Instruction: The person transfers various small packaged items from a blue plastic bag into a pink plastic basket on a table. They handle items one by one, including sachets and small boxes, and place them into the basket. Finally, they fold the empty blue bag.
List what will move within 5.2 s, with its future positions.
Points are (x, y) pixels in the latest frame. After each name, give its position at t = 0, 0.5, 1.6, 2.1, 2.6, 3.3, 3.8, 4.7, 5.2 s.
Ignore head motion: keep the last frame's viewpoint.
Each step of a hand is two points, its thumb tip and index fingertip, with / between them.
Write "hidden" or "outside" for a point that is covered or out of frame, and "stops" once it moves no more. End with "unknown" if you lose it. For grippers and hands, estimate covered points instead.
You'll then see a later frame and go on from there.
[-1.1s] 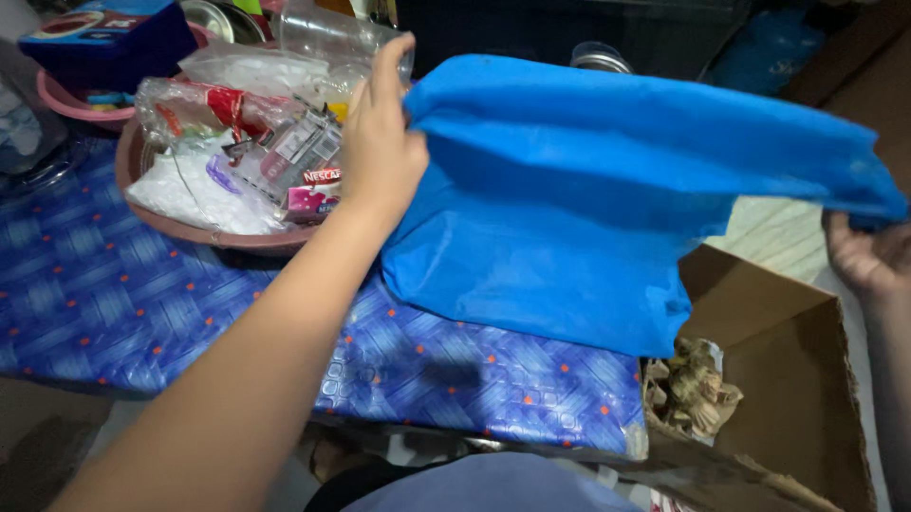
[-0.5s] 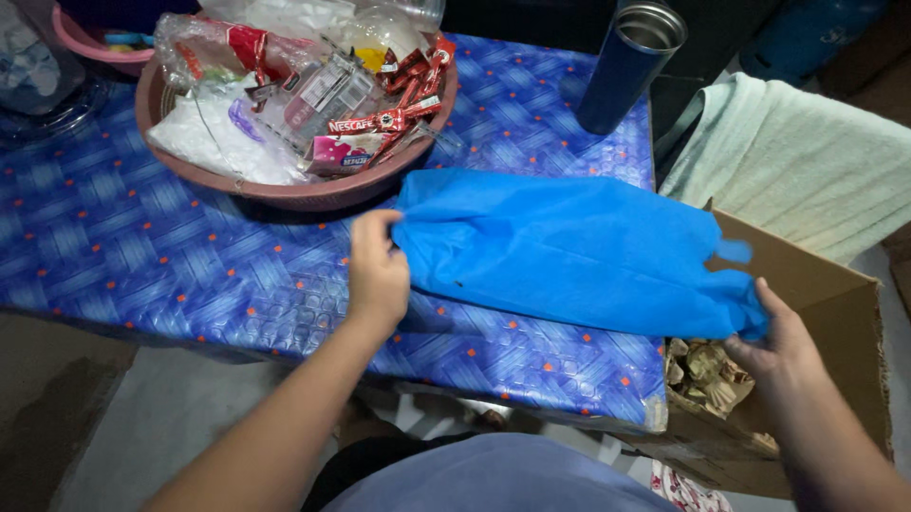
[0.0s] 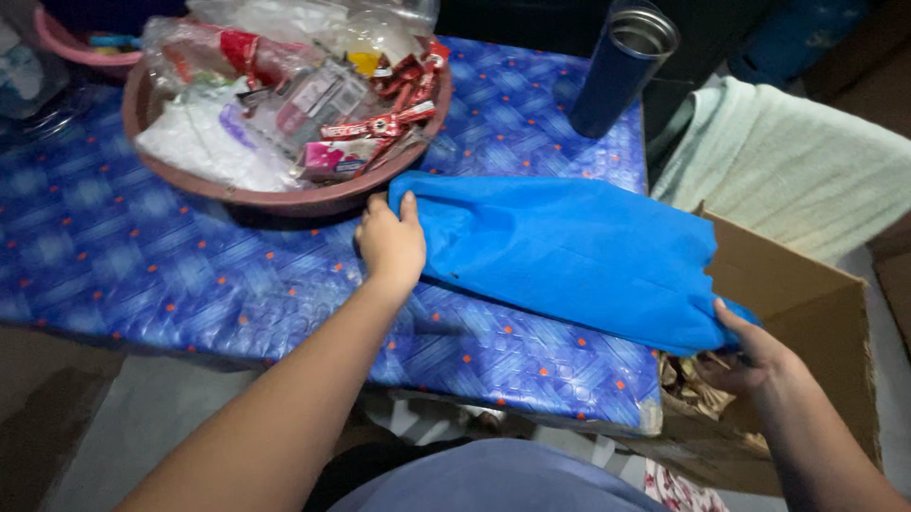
blue bag: (562, 259) (589, 258) (523, 230) (567, 238) (554, 235) (543, 261) (587, 219) (193, 151) (280, 188)
dusty pink basket filled with wrappers: (288, 108) (288, 108) (288, 108) (288, 108) (288, 108) (288, 108) (288, 108) (482, 156) (579, 195)
left hand: (410, 189)/(385, 195) (604, 353)/(597, 258) (522, 255)/(534, 219) (574, 388)/(589, 256) (552, 308)/(539, 261) (547, 260)/(521, 258) (534, 226)/(543, 202) (194, 138)/(217, 117) (297, 161)/(296, 154)
right hand: (717, 303)/(702, 321) (761, 331)/(746, 317) (551, 263)/(561, 244) (633, 251)/(637, 245) (547, 230)/(546, 212) (545, 242)/(533, 216) (627, 192)/(607, 176) (584, 232)/(576, 241) (718, 252)/(718, 261)

